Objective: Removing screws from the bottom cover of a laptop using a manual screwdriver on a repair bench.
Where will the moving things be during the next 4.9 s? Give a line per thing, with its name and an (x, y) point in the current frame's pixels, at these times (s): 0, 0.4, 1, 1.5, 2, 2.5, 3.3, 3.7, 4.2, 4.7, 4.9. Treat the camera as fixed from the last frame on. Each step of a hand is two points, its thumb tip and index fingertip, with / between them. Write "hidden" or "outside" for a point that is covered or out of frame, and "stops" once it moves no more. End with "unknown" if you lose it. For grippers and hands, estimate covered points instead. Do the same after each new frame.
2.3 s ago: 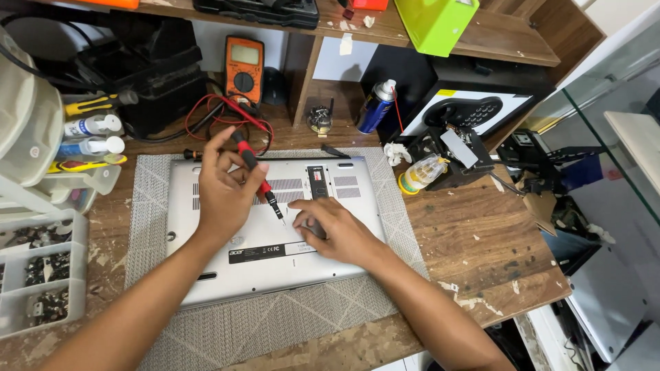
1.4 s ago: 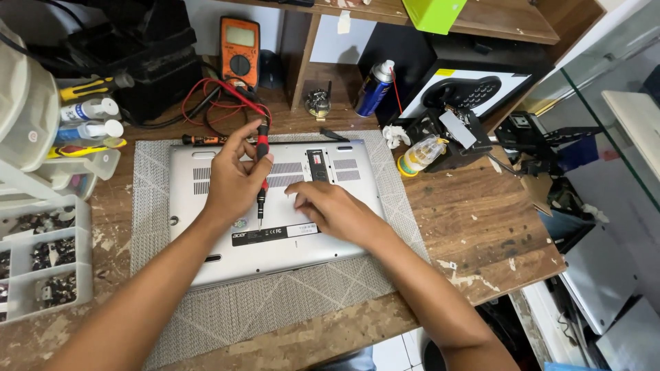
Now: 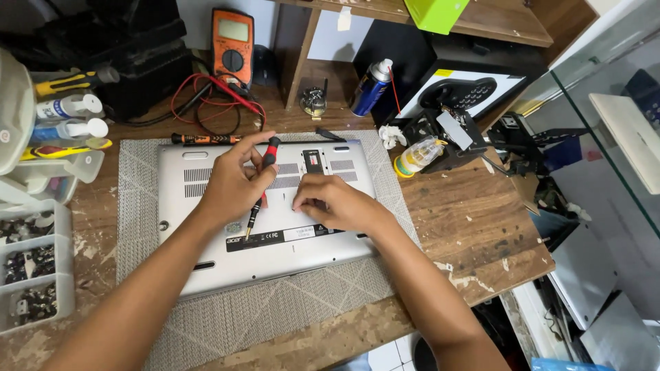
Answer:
red and black precision screwdriver: (262, 183) (265, 184) (263, 181) (263, 181) (262, 181) (262, 184) (261, 183) (262, 183) (283, 175) (319, 164) (328, 162)
left hand: (273, 169)/(275, 135) (274, 171)/(278, 137) (271, 169)/(276, 135) (271, 168)/(274, 133) (272, 169)/(275, 136) (271, 170)/(274, 135) (271, 169)/(274, 136) (272, 169)/(274, 133) (296, 185)/(253, 134) (307, 290)/(291, 215) (311, 275)/(292, 213)
right hand: (300, 208)/(298, 209) (300, 206)/(296, 210) (306, 202)/(299, 199) (301, 209)/(299, 211) (298, 211)/(296, 212) (302, 209)/(299, 207) (303, 204)/(302, 198) (300, 199)/(305, 194) (291, 203)/(286, 177) (313, 178)/(320, 179) (314, 179)/(328, 164)

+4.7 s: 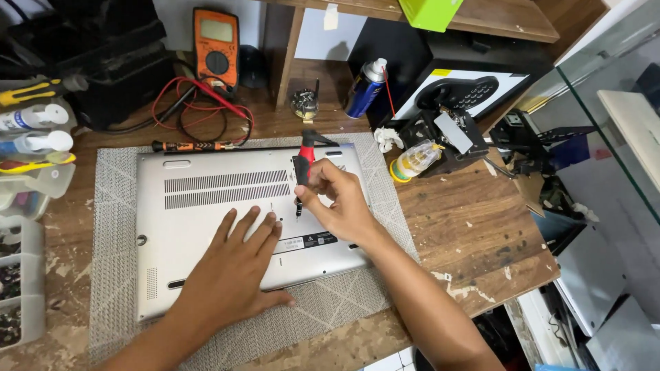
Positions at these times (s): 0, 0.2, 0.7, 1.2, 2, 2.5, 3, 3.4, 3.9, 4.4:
red and black precision screwdriver: (303, 173) (313, 171) (303, 184) (303, 186) (309, 171) (305, 174) (305, 172) (302, 173) (298, 177) (335, 160)
left hand: (295, 305)/(278, 226) (299, 289)/(278, 223) (297, 291)/(277, 221) (297, 292)/(277, 219) (264, 230)/(265, 219) (264, 226)/(268, 218) (258, 216)/(262, 211) (229, 147)/(235, 143) (226, 150)/(220, 100) (291, 226)/(283, 183)
right hand: (298, 188)/(306, 189) (299, 189)/(313, 173) (292, 201)/(315, 148) (293, 202)/(316, 155) (305, 174)/(343, 130) (301, 176)/(337, 132) (301, 174)/(340, 129) (297, 176)/(332, 130) (296, 176)/(328, 132) (332, 154)/(369, 119)

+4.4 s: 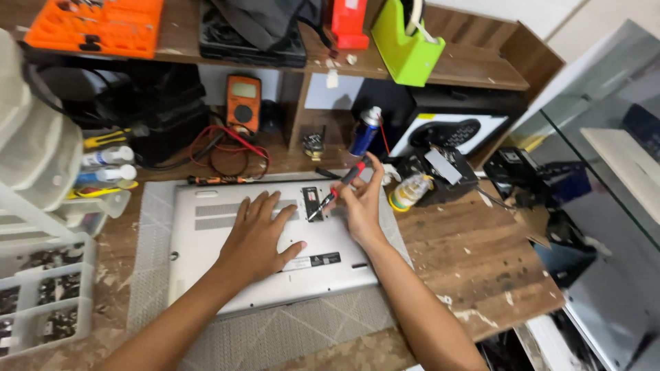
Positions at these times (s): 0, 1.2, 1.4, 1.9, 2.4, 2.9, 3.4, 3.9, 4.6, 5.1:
red and black precision screwdriver: (338, 189) (352, 188) (345, 189) (347, 201) (376, 205) (373, 208) (372, 214) stops
silver Acer laptop: (272, 243) (264, 252) (250, 256) (249, 259) (250, 254) stops
left hand: (300, 245)/(294, 209) (317, 263)/(311, 233) (315, 256)/(306, 230) (336, 296)/(327, 236) (358, 276)/(350, 225) stops
right hand: (335, 183)/(366, 154) (350, 179)/(364, 155) (341, 182)/(359, 157) (344, 196)/(362, 167) (367, 209)/(392, 173) (365, 216)/(391, 180) (360, 224)/(383, 190) (359, 229)/(373, 200) (361, 231)/(376, 202) (365, 226)/(376, 200)

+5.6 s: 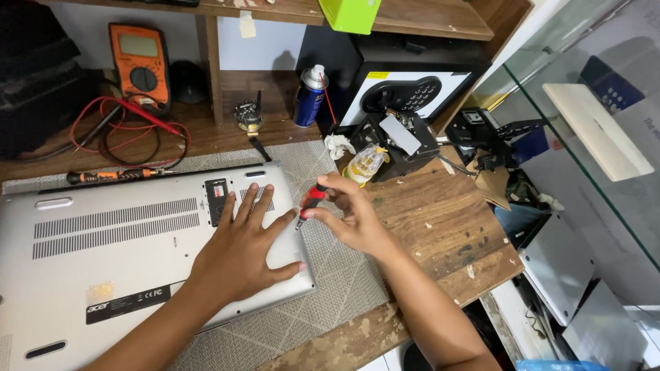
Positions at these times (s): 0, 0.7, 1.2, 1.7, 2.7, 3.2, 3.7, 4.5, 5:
left hand: (302, 269)/(293, 215) (302, 269)/(292, 215) (300, 270)/(292, 213) (299, 270)/(289, 216) (299, 270)/(291, 217) (298, 269)/(292, 218) (299, 270)/(291, 219) (299, 270)/(291, 219) (303, 317)/(295, 226)
right hand: (301, 215)/(312, 180) (309, 210)/(316, 173) (315, 206)/(322, 163) (319, 207)/(328, 169) (318, 208)/(328, 165) (313, 210)/(329, 164) (309, 214)/(334, 169) stops

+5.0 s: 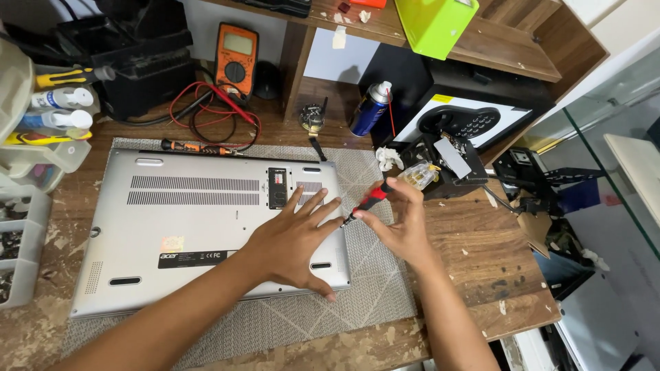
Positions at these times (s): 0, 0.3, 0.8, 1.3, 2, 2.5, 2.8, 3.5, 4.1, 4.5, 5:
left hand: (341, 307)/(343, 224) (338, 303)/(342, 223) (342, 276)/(342, 224) stops
right hand: (360, 213)/(388, 179) (363, 215)/(385, 180) (350, 215)/(372, 177) (361, 212)/(382, 175) (365, 213)/(385, 173) (362, 214)/(377, 178) (371, 207)/(385, 169) (366, 209)/(383, 175) (372, 207)/(390, 167) (368, 210)/(383, 177) (364, 213)/(378, 177)

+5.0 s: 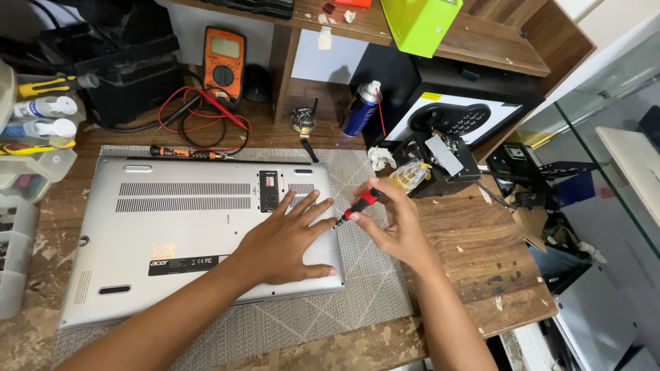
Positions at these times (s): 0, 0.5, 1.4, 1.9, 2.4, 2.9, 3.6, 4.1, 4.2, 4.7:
right hand: (356, 214)/(369, 177) (356, 212)/(376, 173) (357, 210)/(373, 175) (356, 214)/(371, 179) (357, 210)/(376, 169) stops

